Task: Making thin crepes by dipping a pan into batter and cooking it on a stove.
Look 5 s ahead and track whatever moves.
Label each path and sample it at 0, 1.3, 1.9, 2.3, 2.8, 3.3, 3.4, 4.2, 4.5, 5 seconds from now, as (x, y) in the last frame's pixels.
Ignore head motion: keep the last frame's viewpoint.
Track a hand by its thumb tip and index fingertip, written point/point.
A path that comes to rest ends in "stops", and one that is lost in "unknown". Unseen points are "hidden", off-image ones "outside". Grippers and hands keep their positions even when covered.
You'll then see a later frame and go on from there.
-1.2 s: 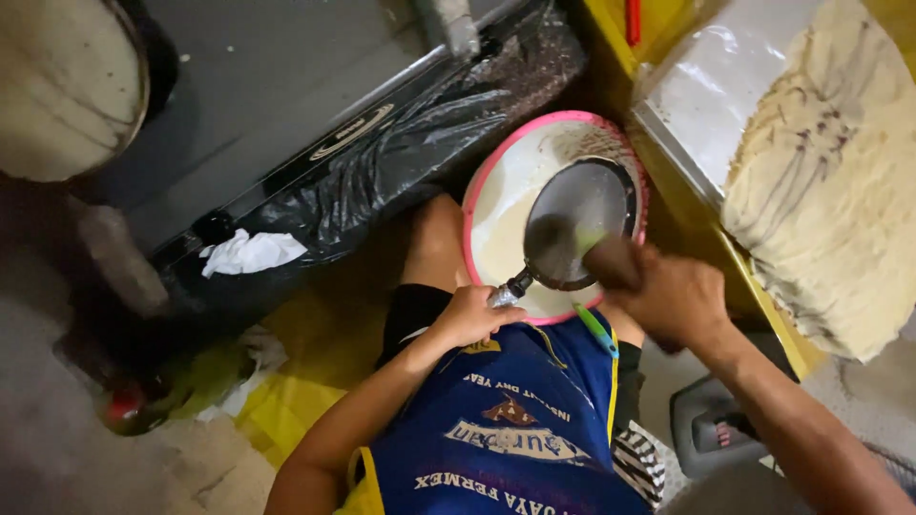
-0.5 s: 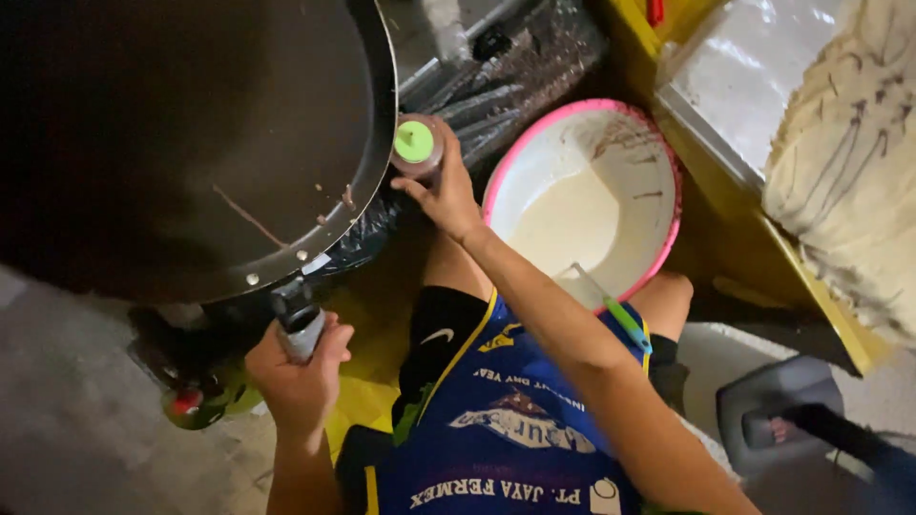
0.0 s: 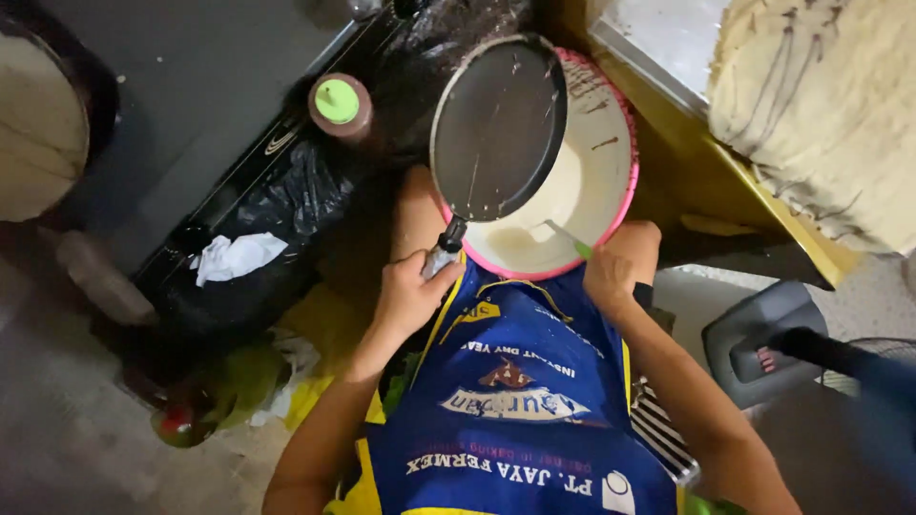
black frying pan with wrapped handle: (498, 129) (500, 105) (563, 84) (563, 167) (587, 160) (522, 167) (532, 165) (507, 156) (508, 39) outside
ladle with green handle: (570, 240) (628, 123) (609, 172) (617, 162) (645, 146) (620, 215) (587, 245) (576, 269) stops
left hand: (459, 264)/(431, 282) (454, 188)/(453, 217) (526, 225)/(513, 238) (514, 226)/(489, 236) (505, 254)/(487, 264) (468, 251)/(444, 247) (459, 257)/(434, 251) (466, 238)/(454, 237) (458, 179)/(459, 213) outside
right hand: (600, 254)/(601, 252) (684, 212)/(693, 163) (690, 253)/(686, 207) (658, 239)/(668, 204) (676, 242)/(693, 201) (647, 274)/(656, 253) (614, 285)/(618, 268) (467, 54)/(463, 25) outside (691, 90)/(651, 71)

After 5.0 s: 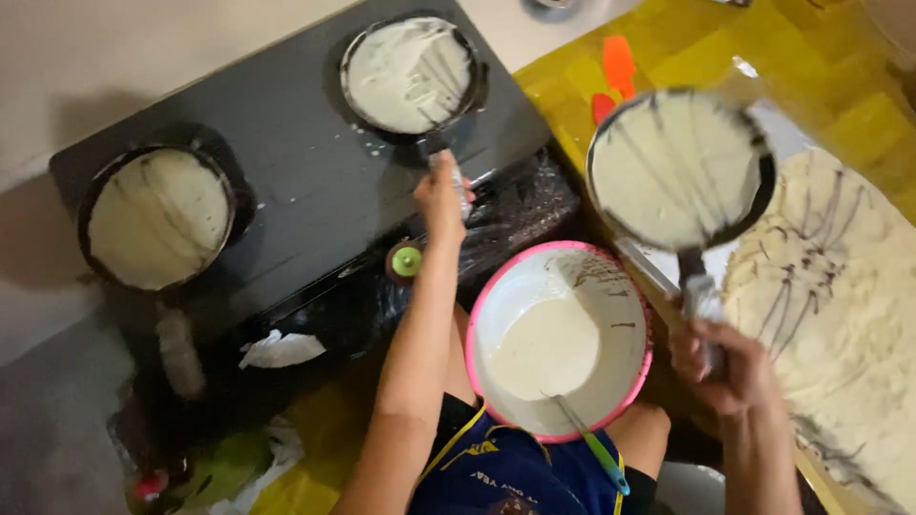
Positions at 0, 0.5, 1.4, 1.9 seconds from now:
black frying pan with wrapped handle: (681, 172) outside (832, 162) (344, 224)
thin crepe with chocolate stripes: (676, 169) outside (887, 264) (822, 294)
left hand: (443, 157)/(456, 173) (523, 326)/(560, 367) (605, 414)/(583, 391) (415, 393)/(403, 381)
right hand: (700, 324)/(669, 296) (854, 349)/(859, 331) (855, 291)/(865, 274) (442, 323)/(455, 316)

